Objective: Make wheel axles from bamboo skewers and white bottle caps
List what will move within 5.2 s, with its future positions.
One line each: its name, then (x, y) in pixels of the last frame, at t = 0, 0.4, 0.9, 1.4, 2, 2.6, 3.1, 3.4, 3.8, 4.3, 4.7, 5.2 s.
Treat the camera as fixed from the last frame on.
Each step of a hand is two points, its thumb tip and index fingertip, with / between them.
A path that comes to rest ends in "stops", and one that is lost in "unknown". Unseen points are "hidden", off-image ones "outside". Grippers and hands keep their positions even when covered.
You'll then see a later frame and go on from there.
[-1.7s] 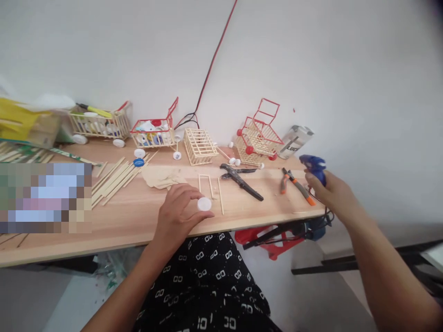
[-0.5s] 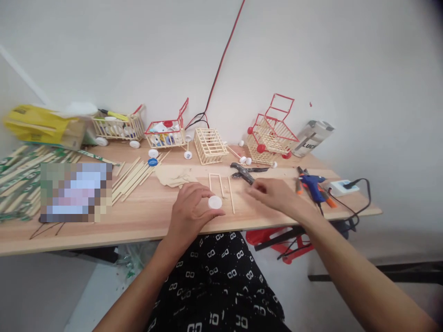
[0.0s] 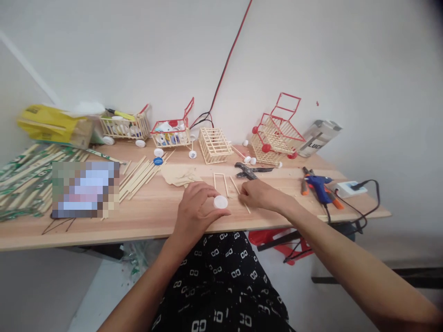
white bottle cap: (221, 202) (223, 203) (222, 204) (222, 204) (222, 204) (221, 203) (218, 184) (209, 160) (205, 151) (206, 155) stops
bamboo skewer: (240, 195) (264, 170) (248, 180) (245, 180) (244, 179) (240, 177) (237, 158) (226, 135) (219, 129) (220, 132) stops
left hand: (227, 207)/(220, 199) (230, 211)/(222, 200) (230, 212)/(222, 200) (230, 213)/(222, 199) (230, 212)/(223, 199) (229, 209)/(222, 198) (225, 190)/(218, 180) (216, 165)/(210, 158) (210, 155)/(206, 148) (214, 161)/(208, 153) stops
right hand: (243, 198)/(249, 202) (255, 180)/(253, 180) (235, 194)/(235, 198) (233, 194)/(232, 198) (232, 194)/(232, 198) (228, 193)/(229, 196) (225, 174)/(227, 179) (217, 151)/(217, 155) (212, 142)/(211, 146) (213, 148)/(212, 150) stops

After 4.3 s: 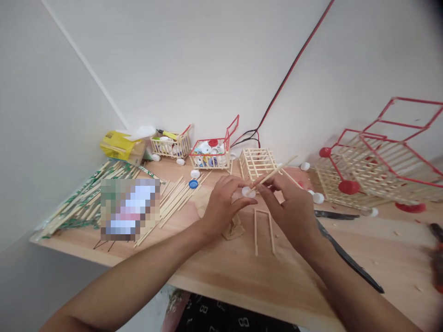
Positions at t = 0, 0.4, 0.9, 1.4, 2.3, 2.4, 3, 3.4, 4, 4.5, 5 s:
left hand: (259, 202)/(251, 189) (258, 202)/(251, 190) (257, 202)/(251, 190) (257, 203)/(248, 191) (255, 203)/(246, 190) (255, 203)/(246, 189) (253, 202)/(248, 190) (255, 203)/(248, 190) (252, 201)/(248, 189) stops

